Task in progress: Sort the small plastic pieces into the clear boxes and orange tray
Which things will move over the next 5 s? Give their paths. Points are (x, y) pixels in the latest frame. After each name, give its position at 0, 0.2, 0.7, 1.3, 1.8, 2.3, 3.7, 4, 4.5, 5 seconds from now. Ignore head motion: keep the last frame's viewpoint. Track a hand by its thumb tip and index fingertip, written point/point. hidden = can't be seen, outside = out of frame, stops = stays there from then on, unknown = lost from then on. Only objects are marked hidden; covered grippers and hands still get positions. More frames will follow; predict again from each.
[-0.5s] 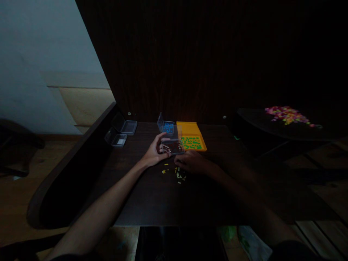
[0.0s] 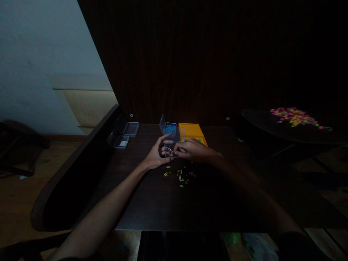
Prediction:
right hand: (176, 153)/(176, 155) (172, 156)/(172, 157) (175, 155)/(172, 156) (180, 154)/(171, 155) (180, 168)/(176, 169) (181, 169)/(178, 171) (182, 157)/(181, 157) (176, 156)/(174, 157) (176, 157)/(172, 158) (179, 155)/(171, 159)

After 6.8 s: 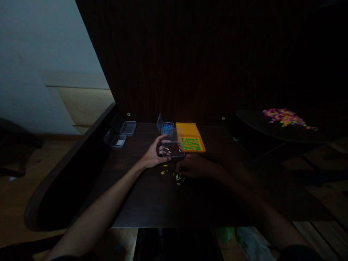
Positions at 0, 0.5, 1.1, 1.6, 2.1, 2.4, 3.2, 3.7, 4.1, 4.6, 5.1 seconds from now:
right hand: (180, 174)/(178, 175) (180, 174)/(177, 174) (177, 152)/(175, 153) (179, 151)/(174, 153) (181, 156)/(174, 158) (178, 171)/(170, 172) (180, 151)/(177, 151) (179, 154)/(175, 157) (178, 155)/(174, 157) (176, 154)/(173, 155) (179, 153)/(174, 155)

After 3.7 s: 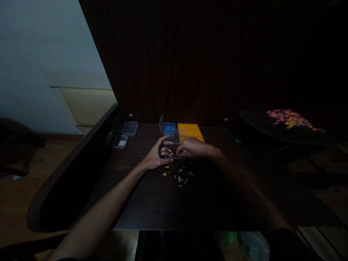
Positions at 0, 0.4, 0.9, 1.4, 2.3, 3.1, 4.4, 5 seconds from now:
clear hinged box with dark red pieces: (172, 149) (172, 150) (171, 150) (171, 150) (173, 149) (175, 150) (166, 120) (160, 128)
left hand: (174, 162)/(171, 137) (174, 162)/(171, 137) (174, 161)/(171, 137) (174, 161)/(171, 137) (174, 161)/(171, 137) (174, 160)/(170, 137) (151, 131)/(138, 119) (154, 132)/(145, 128)
right hand: (181, 155)/(177, 158) (180, 156)/(176, 158) (179, 155)/(175, 156) (182, 155)/(176, 156) (186, 157)/(177, 158) (193, 153)/(188, 153) (204, 149)/(196, 152) (203, 150)/(195, 152)

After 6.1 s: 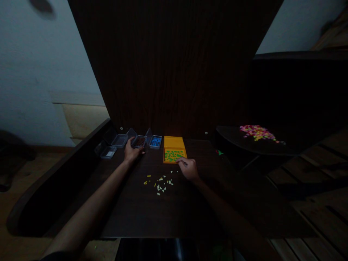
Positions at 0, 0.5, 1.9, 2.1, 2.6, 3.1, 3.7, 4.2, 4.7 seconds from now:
empty clear hinged box: (118, 139) (118, 139) (116, 126) (134, 124) (169, 153) (169, 156) (170, 159) (167, 159) (161, 152)
left hand: (144, 148)/(135, 138) (129, 152)/(126, 146) (126, 136)/(126, 138) (140, 140)/(141, 141) (158, 166)/(161, 167) (156, 167)/(160, 164) (161, 173)/(163, 156) (160, 172)/(161, 152) (158, 165)/(156, 148)
right hand: (180, 162)/(175, 164) (179, 162)/(175, 165) (180, 162)/(175, 164) (181, 161)/(176, 157) (182, 159)/(182, 145) (177, 161)/(178, 147) (180, 155)/(180, 154) (180, 155)/(177, 152) (149, 194)/(144, 185)

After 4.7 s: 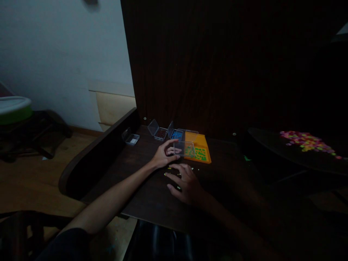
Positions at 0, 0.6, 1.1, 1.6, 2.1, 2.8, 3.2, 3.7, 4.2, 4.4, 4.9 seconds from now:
right hand: (170, 185)/(165, 175) (164, 191)/(162, 177) (165, 194)/(161, 184) (170, 189)/(165, 182) (170, 186)/(167, 175) (176, 186)/(173, 180) (178, 182)/(177, 175) (180, 180)/(181, 176) (175, 179)/(176, 171) (174, 177)/(175, 169) (174, 176)/(175, 168)

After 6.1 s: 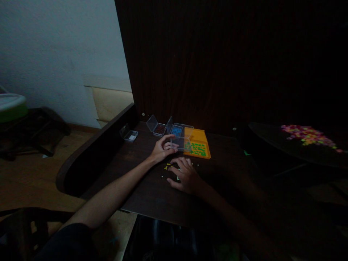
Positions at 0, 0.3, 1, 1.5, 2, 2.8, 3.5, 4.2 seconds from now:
right hand: (168, 179)/(168, 170) (170, 177)/(170, 167) (167, 179)/(168, 169) (168, 178)/(167, 167) (167, 179)/(168, 168) (187, 175)/(184, 169) (189, 179)/(187, 176) (177, 175)/(177, 166)

